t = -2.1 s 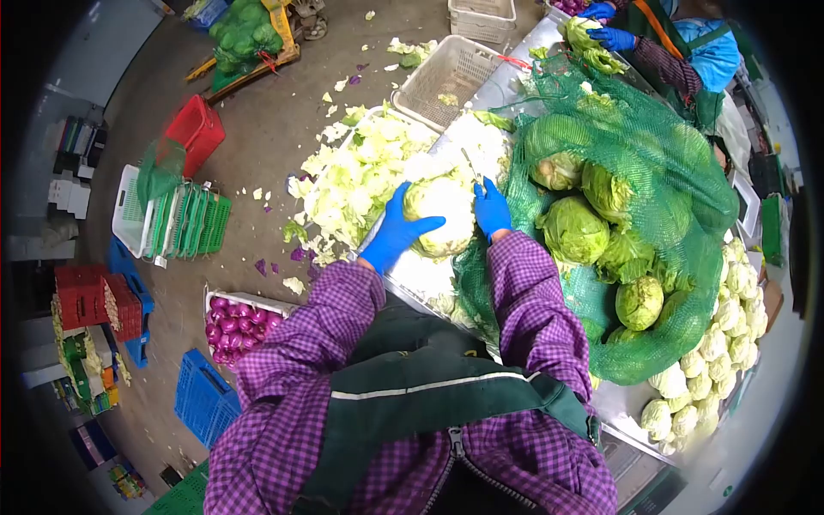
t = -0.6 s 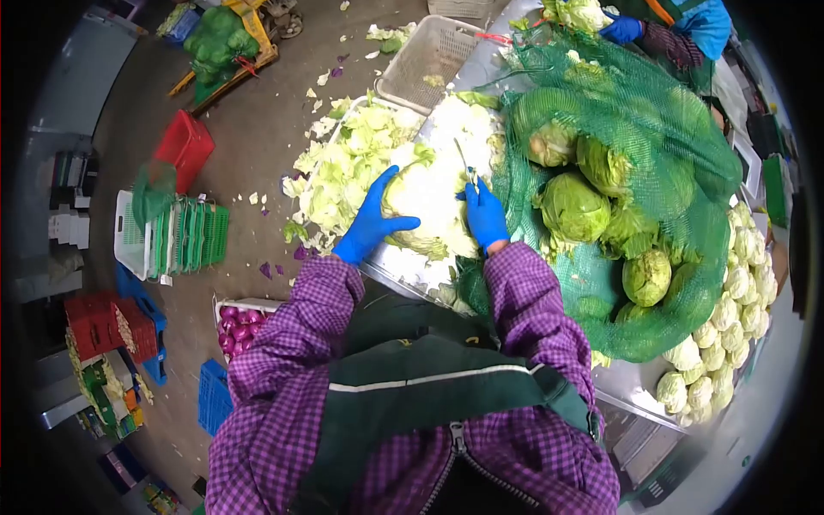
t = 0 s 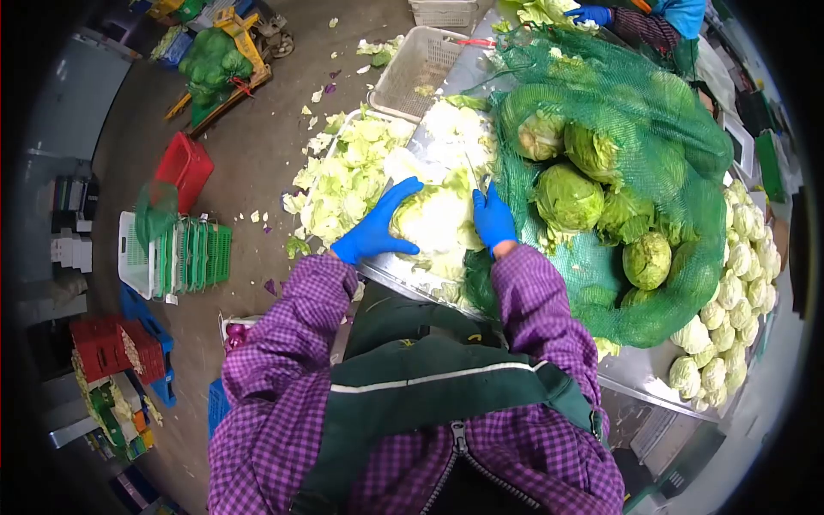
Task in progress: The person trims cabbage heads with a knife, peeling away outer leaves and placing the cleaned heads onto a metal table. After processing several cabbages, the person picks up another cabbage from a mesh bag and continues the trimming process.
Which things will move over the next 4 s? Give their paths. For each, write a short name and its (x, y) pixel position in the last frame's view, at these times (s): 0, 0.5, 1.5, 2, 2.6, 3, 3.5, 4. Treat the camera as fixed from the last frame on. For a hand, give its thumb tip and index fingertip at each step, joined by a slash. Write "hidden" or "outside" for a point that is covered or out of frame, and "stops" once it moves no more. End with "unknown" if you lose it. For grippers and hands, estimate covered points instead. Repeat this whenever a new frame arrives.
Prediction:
pale cabbage head: (431, 218) (418, 207) (411, 196) (416, 198) (399, 213) (408, 212) (405, 208) (411, 215)
curved knife with wooden handle: (476, 180) (476, 178) (477, 173) (472, 179) (467, 185) (421, 195) (463, 161) (441, 163)
left hand: (416, 248)/(414, 184) (423, 218)/(390, 176) (407, 195)/(385, 161) (430, 217)/(384, 169) (405, 244)/(360, 194) (431, 230)/(388, 183) (414, 236)/(371, 191) (427, 239)/(380, 199)
right hand: (474, 193)/(482, 188) (450, 211)/(449, 172) (451, 194)/(459, 192) (452, 205)/(462, 169) (470, 200)/(474, 196) (436, 206)/(434, 170) (464, 182)/(478, 155) (443, 191)/(452, 167)

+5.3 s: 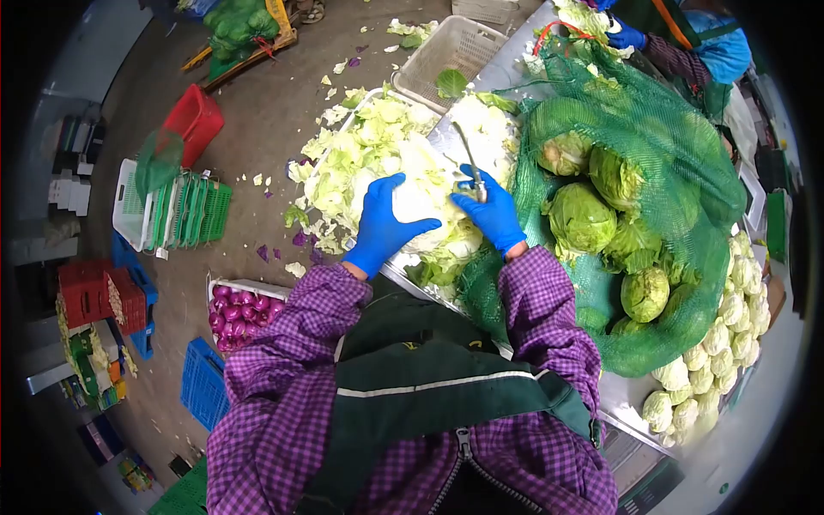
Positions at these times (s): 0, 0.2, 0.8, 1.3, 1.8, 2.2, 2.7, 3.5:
pale cabbage head: (417, 206) (420, 206) (432, 223) (432, 229) (408, 225) (397, 225) (355, 200) (332, 199)
curved knife with wooden handle: (471, 164) (456, 159) (457, 167) (455, 168) (440, 190) (461, 179) (452, 144) (438, 139)
left hand: (432, 232)/(409, 181) (433, 223)/(409, 178) (434, 244)/(425, 190) (436, 251)/(428, 202) (420, 252)/(390, 202) (406, 250)/(387, 197) (376, 225)/(335, 175) (352, 222)/(316, 171)
right hand: (454, 198)/(461, 174) (439, 192)/(446, 175) (449, 199)/(459, 182) (449, 194)/(460, 172) (423, 229)/(452, 189) (448, 214)/(459, 193) (425, 176)/(438, 171) (410, 165)/(421, 165)

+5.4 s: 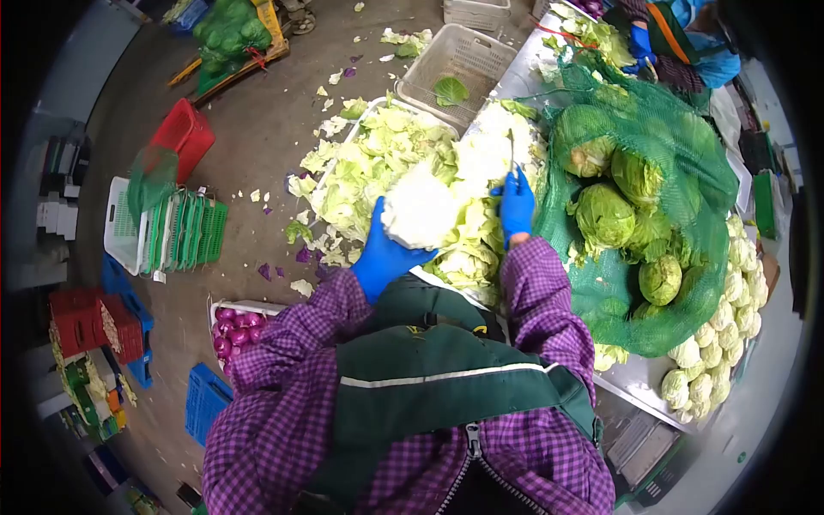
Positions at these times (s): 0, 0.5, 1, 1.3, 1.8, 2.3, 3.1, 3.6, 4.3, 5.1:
pale cabbage head: (418, 211) (343, 218) (412, 229) (467, 214) (489, 209) (493, 209) (466, 219) (469, 222) (478, 200) (468, 199)
curved knife with wooden handle: (512, 154) (504, 165) (496, 175) (491, 181) (509, 244) (501, 211) (508, 203) (502, 198) (490, 189) hidden
bunch of loose cabbage leaves: (469, 239) (423, 197) (410, 163) stops
left hand: (408, 214)/(420, 197) (376, 249)/(346, 204) (394, 242)/(413, 211) (449, 240)/(430, 213) (496, 232)/(477, 178) (500, 226)/(484, 173) (466, 249)/(449, 194) (474, 229)/(460, 188) (489, 215)/(468, 172) (478, 208)/(449, 172)
right hand: (506, 177)/(513, 166) (431, 233)/(474, 190) (494, 164)/(501, 152) (487, 201)/(476, 193) (503, 257)/(506, 238) (506, 241)/(508, 238) (498, 219)/(493, 223) (500, 231)/(508, 196) (503, 204)/(502, 171) (501, 201)/(508, 176)

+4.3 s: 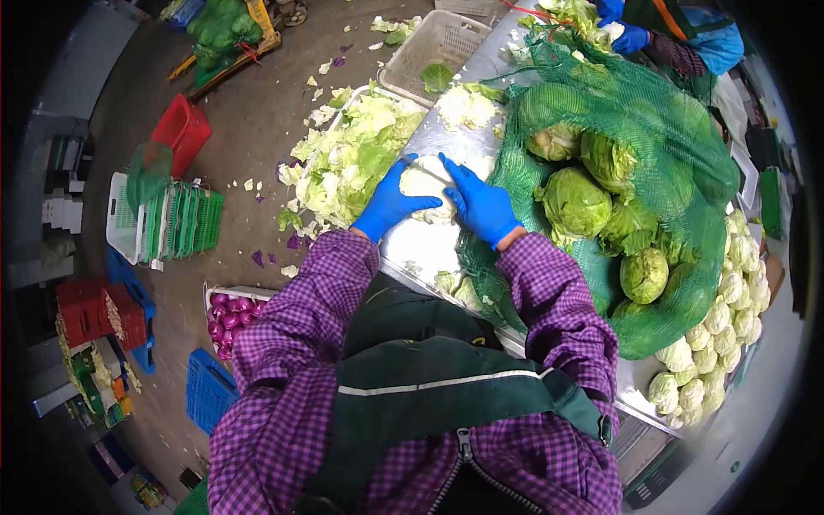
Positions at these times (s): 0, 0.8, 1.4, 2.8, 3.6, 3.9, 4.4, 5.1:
pale cabbage head: (426, 187) (417, 186) (412, 188) (379, 177) (360, 179) (362, 172) (360, 182) (364, 196)
curved knife with wooden handle: (434, 175) hidden hidden hidden (454, 144) (422, 178) (469, 134) (470, 129)
left hand: (436, 201)/(418, 158) (424, 195)/(400, 159) (418, 208)/(391, 165) (377, 195)/(352, 159) (356, 190)/(342, 165) (333, 179)/(355, 162) (325, 184)/(359, 165) (332, 203)/(354, 175)
right hand: (448, 190)/(447, 156) (449, 187)/(459, 161) (444, 192)/(471, 155) (419, 183)/(430, 155) (438, 172)/(441, 158) (401, 192)/(423, 157) (446, 176)/(448, 167) (444, 156)/(442, 149)

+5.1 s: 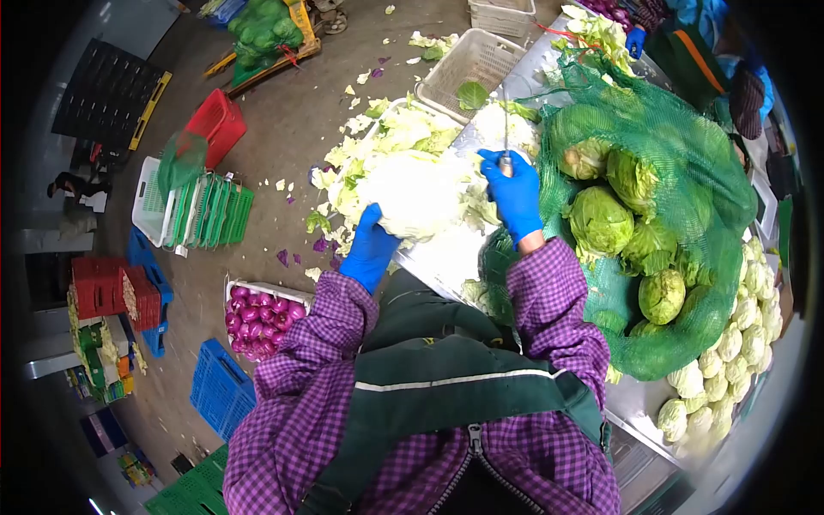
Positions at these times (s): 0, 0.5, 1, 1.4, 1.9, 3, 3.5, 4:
pale cabbage head: (404, 196) (394, 178) (396, 186) (410, 183) (408, 207) (429, 215) (424, 221) (407, 206)
curved knife with wooden handle: (506, 142) (438, 167) (481, 166) (468, 173) (500, 163) (489, 182) (503, 190) (485, 207)
left hand: (374, 198)/(395, 177) (351, 181)/(394, 164) (357, 180)/(408, 166) (365, 167)/(410, 152) (357, 184)/(410, 172) (380, 189)/(425, 186) (378, 192)/(426, 187) (398, 209)/(413, 184)
right hand: (481, 165)/(479, 159) (419, 200)/(438, 159) (460, 203)/(469, 164) (439, 223)/(463, 173) (476, 198)/(479, 177) (470, 213)/(469, 186) (486, 207)/(491, 202) (462, 227)/(464, 206)

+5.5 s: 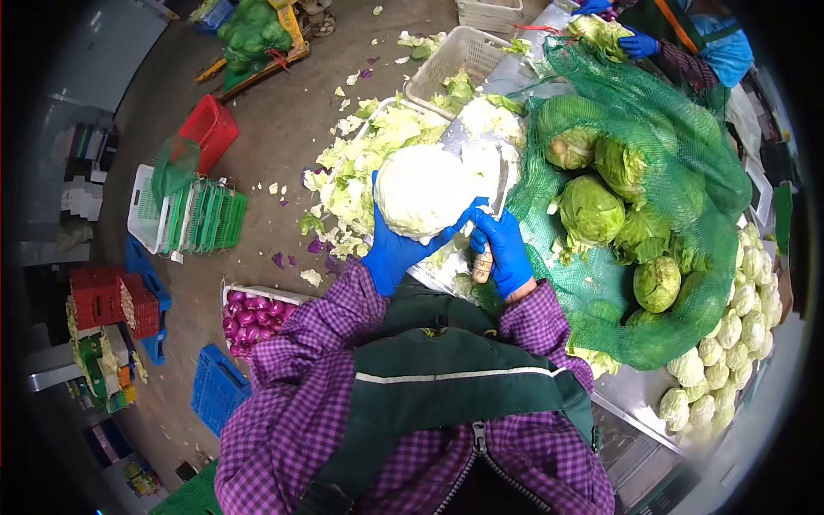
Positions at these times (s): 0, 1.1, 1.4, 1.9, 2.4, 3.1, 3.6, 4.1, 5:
pale cabbage head: (422, 192) (459, 203) (484, 195) (419, 195) (424, 209) (403, 178) (424, 189) (430, 196) (422, 233)
curved knife with wooden handle: (493, 219) (480, 268) (486, 270) (478, 220) (485, 224) (467, 261) (428, 208) (450, 195) (519, 187)
left hand: (394, 197)/(440, 174) (401, 166)/(418, 169) (373, 162)/(404, 164) (350, 212)/(410, 186) (403, 271)/(405, 150) (358, 170)/(397, 164) (384, 168)/(427, 172) (399, 176)/(437, 177) (391, 202)/(436, 205)
right hand: (477, 211)/(470, 203) (506, 204)/(475, 200) (522, 200)/(481, 187) (464, 219)/(458, 219) (464, 233)/(461, 194) (449, 276)/(453, 242) (457, 239)/(460, 188) (462, 215)/(467, 176) (503, 199)/(496, 178)

